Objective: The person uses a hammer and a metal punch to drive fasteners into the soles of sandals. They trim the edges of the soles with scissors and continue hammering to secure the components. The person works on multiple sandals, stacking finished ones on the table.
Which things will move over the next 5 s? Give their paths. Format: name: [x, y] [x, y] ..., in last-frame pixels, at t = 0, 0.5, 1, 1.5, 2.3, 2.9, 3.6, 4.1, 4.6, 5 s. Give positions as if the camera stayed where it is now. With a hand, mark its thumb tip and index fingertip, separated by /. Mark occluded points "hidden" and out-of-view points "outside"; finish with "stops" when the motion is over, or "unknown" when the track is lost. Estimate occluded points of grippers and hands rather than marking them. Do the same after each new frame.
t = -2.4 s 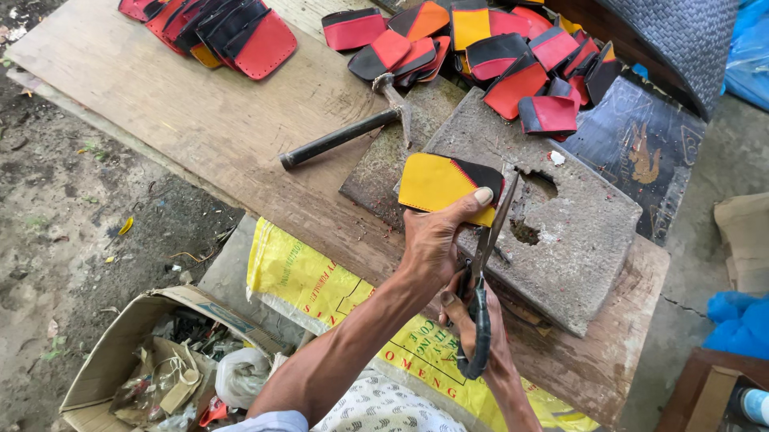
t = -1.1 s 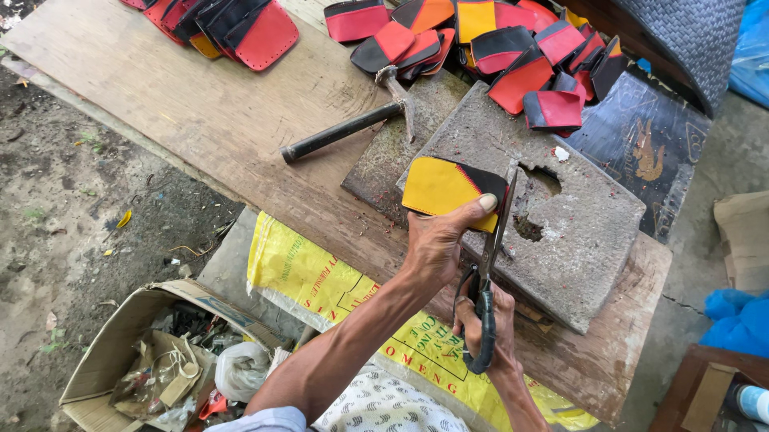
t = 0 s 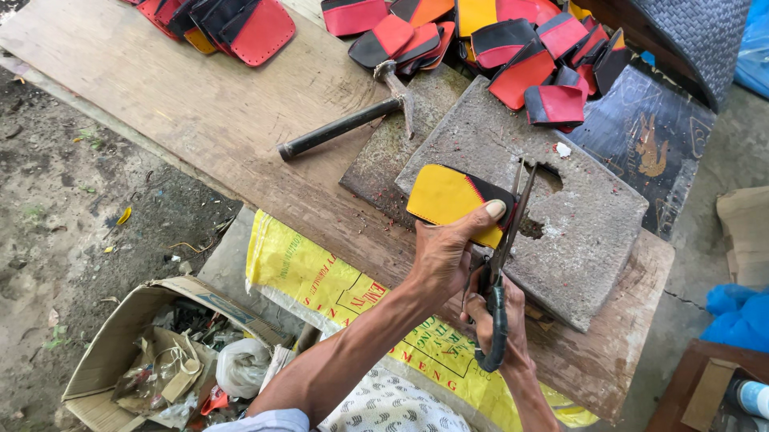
yellow, red and black leather piece: [459, 203] [451, 194] [458, 196] [488, 211] [462, 229] [461, 238] [465, 238] [470, 239] [466, 239] [464, 240]
large black-handled scissors: [496, 266] [495, 264] [550, 227] [574, 229] [504, 291] [493, 281] [495, 280] [499, 278] [501, 280] [505, 286]
left hand: [491, 213]/[476, 200] [479, 207]/[473, 192] [487, 214]/[481, 204] [477, 212]/[476, 195] [476, 212]/[477, 207] [484, 224]/[481, 216] [486, 224]/[486, 217] [491, 225]/[491, 216] [488, 226]/[486, 218] [485, 230]/[482, 222]
right hand: [471, 297]/[471, 293] [474, 304]/[477, 306] [501, 240]/[495, 239] [526, 241]/[511, 239] [469, 323]/[467, 302] [454, 316]/[462, 296] [463, 303]/[466, 308] [465, 303]/[467, 307] [473, 321]/[476, 314] [481, 327]/[485, 321]

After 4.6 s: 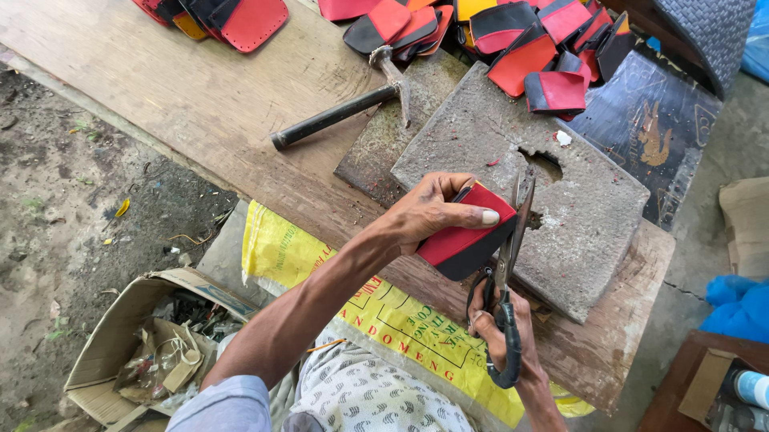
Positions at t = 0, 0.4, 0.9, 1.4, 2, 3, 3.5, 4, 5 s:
yellow, red and black leather piece: [467, 233] [465, 234] [461, 235] [461, 229] [462, 227] [459, 229] [456, 230] [450, 227] [446, 199]
large black-handled scissors: [503, 275] [507, 281] [511, 287] [510, 291] [509, 285] [510, 297] [508, 299] [501, 299] [598, 260]
left hand: [490, 220]/[489, 211] [487, 224]/[484, 216] [486, 228]/[478, 219] [485, 227]/[461, 206] [489, 227]/[455, 201] [487, 236]/[451, 206] [485, 235]/[449, 203] [477, 233]/[440, 201] [469, 179]/[469, 172]
right hand: [475, 315]/[478, 308] [482, 322]/[486, 316] [492, 330]/[499, 326] [487, 332]/[494, 332] [485, 327]/[488, 322] [490, 339]/[496, 336] [493, 343]/[500, 343] [481, 327]/[489, 339] [565, 292]/[594, 291]

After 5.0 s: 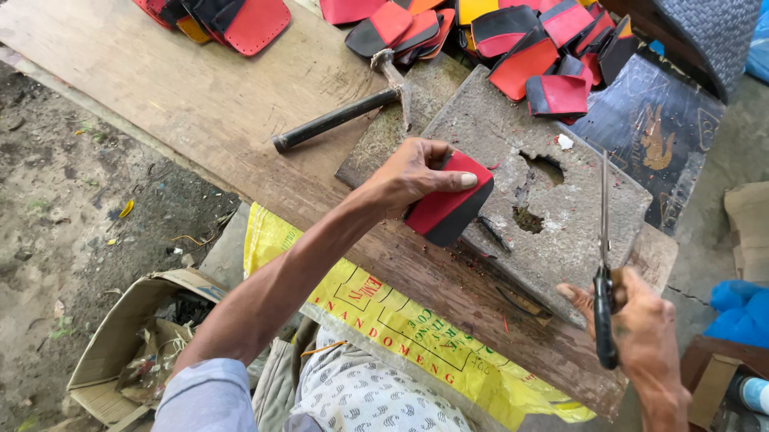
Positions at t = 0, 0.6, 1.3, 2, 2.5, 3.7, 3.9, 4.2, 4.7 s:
yellow, red and black leather piece: [451, 200] [459, 198] [484, 191] [490, 177] [479, 195] [446, 193] [457, 195] [483, 192] [490, 185]
large black-handled scissors: [604, 264] [578, 231] stops
thin metal punch: [494, 234] [494, 234] hidden hidden hidden [485, 216] [526, 214] [551, 215] [516, 209]
left hand: [474, 181]/[473, 173] [472, 185]/[465, 160] [480, 165]/[458, 146] [484, 194]/[485, 160] [486, 176]/[487, 171] [454, 164]/[452, 153] [467, 169]/[465, 155] [501, 169]/[500, 156] [492, 187]/[495, 156]
right hand: [570, 295]/[600, 294] [561, 266]/[600, 245] [559, 219]/[553, 210] [516, 207]/[500, 201] [485, 224]/[480, 220] [495, 230]/[492, 212] [521, 222]/[521, 207] [555, 218]/[555, 212] [502, 207]/[504, 204]

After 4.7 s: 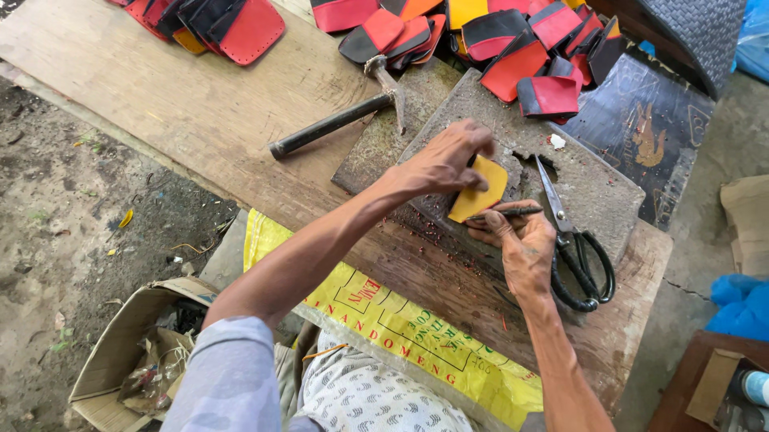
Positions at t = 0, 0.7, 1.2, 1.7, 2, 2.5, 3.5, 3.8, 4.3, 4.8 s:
yellow, red and black leather piece: [478, 192] [490, 189] [516, 170] [535, 180] [509, 191] [480, 192] [468, 209] stops
thin metal punch: [505, 214] [604, 161] [592, 145] [565, 187] [507, 211] [490, 205] [478, 201] stops
claw hammer with dark handle: [341, 119] [341, 119] [341, 119] [341, 119] [341, 119] [341, 119] [346, 123] [363, 130] [425, 164] [413, 174]
left hand: [481, 192]/[484, 162] [457, 210]/[482, 188] [455, 209]/[487, 181] [456, 208]/[488, 179] [451, 205]/[486, 175] [450, 193]/[468, 174] [377, 111]/[361, 108] [406, 125]/[393, 128] [478, 157]/[459, 147] [447, 182]/[426, 178]
right hand: [491, 212]/[493, 209] [596, 149]/[590, 152] [592, 140]/[597, 143] [554, 182]/[552, 182] [505, 207]/[503, 204] [474, 204]/[477, 200] [461, 201]/[470, 203] [458, 198]/[466, 199] [455, 200]/[465, 201] [463, 200]/[472, 196]

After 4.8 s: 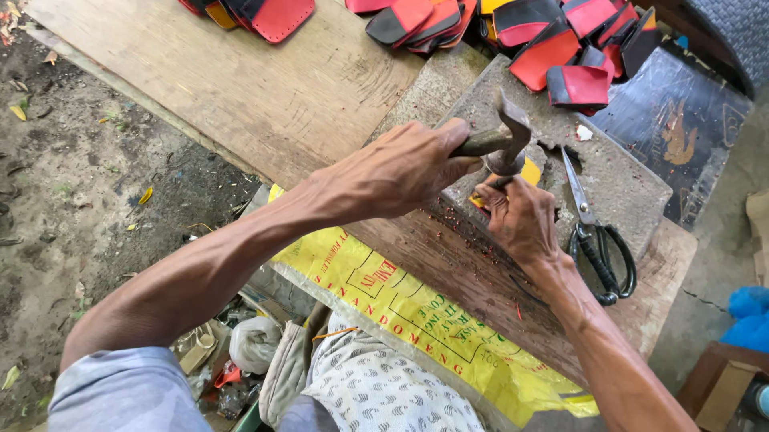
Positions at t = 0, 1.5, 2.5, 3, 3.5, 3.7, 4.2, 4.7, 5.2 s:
thin metal punch: [497, 184] [514, 189] [510, 193] [511, 205] [523, 198] [529, 195] [521, 196] [516, 196] [518, 203]
claw hammer with dark handle: [439, 154] [441, 160] [468, 146] [482, 177] [486, 173] [470, 166] [477, 160] [530, 124] [454, 164]
left hand: [472, 165]/[450, 160] [486, 167]/[458, 161] [518, 150]/[487, 141] [516, 178]/[495, 164] [519, 183]/[490, 176] [512, 175]/[479, 169] [520, 170]/[485, 159] [574, 137]/[548, 124] [497, 174]/[474, 167]
right hand: [484, 188]/[493, 184] [498, 190]/[503, 190] [495, 196]/[498, 197] [500, 198]/[499, 200] [497, 200]/[502, 206] [512, 196]/[509, 192] [507, 199]/[503, 201] stops

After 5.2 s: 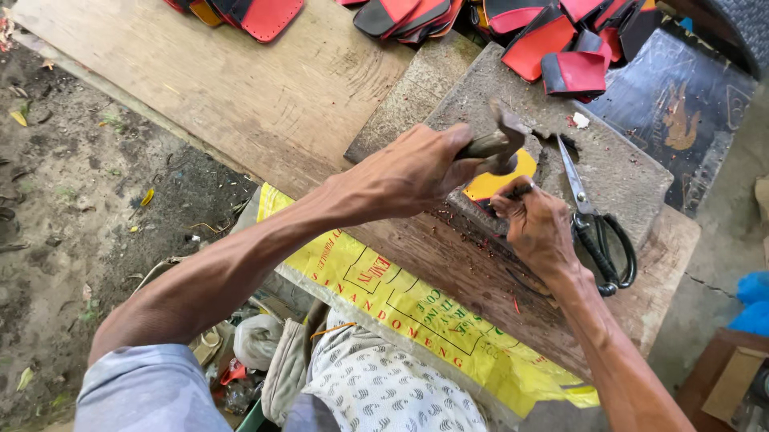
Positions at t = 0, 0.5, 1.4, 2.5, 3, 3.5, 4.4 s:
yellow, red and black leather piece: [500, 179] [500, 179] [500, 179] [500, 179] [500, 179] [500, 179] [442, 140]
thin metal punch: [514, 193] [501, 174] [494, 167] hidden [483, 140] [563, 160] [511, 171]
claw hammer with dark handle: [441, 156] [417, 136] [382, 151] [467, 99] [389, 133] [398, 141] [395, 142]
left hand: [488, 164]/[465, 157] [458, 136]/[441, 141] [419, 148]/[408, 148] [499, 118]/[518, 97] [428, 131]/[409, 133] [426, 140]/[414, 119] [434, 135]/[411, 122]
right hand: [499, 193]/[505, 194] [485, 177]/[485, 182] [478, 168]/[474, 171] [484, 169]/[484, 171] [466, 144]/[469, 151] [550, 146]/[540, 155] [505, 163]/[491, 173]

